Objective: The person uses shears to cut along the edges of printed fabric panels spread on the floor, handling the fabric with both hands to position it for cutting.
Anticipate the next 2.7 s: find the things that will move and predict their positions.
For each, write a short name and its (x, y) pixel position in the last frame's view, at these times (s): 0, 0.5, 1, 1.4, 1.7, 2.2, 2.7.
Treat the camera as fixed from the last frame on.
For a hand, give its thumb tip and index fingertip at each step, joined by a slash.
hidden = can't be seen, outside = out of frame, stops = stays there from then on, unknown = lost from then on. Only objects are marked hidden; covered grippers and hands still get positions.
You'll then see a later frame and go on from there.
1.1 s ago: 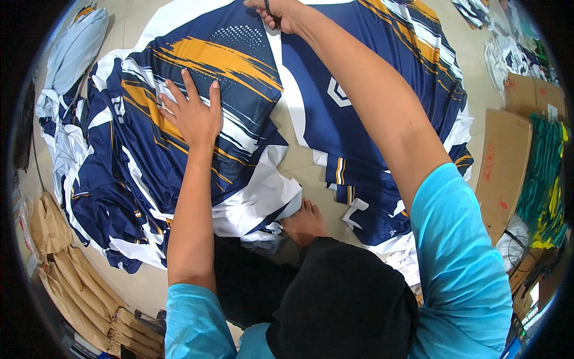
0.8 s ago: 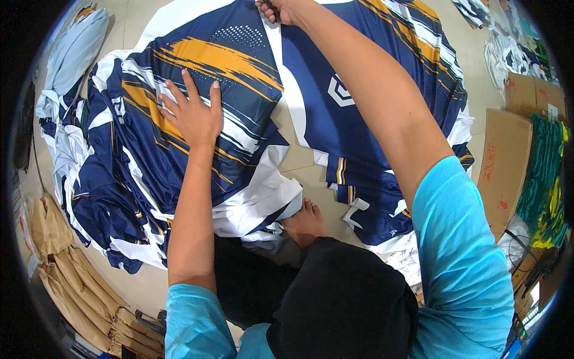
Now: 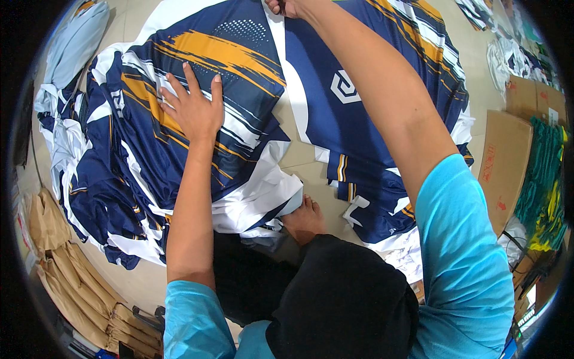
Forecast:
black-handled metal shears: (281, 5) (279, 5) (278, 38) (278, 75) (280, 135) (268, 141) (272, 141)
navy fabric panel with orange brush strokes: hidden hidden (217, 85) (168, 127) (156, 138) (140, 143) (124, 137)
right hand: outside outside outside (274, 103)/(302, 105) (284, 161)/(304, 153) (298, 164)/(300, 151) (379, 169)/(382, 161)

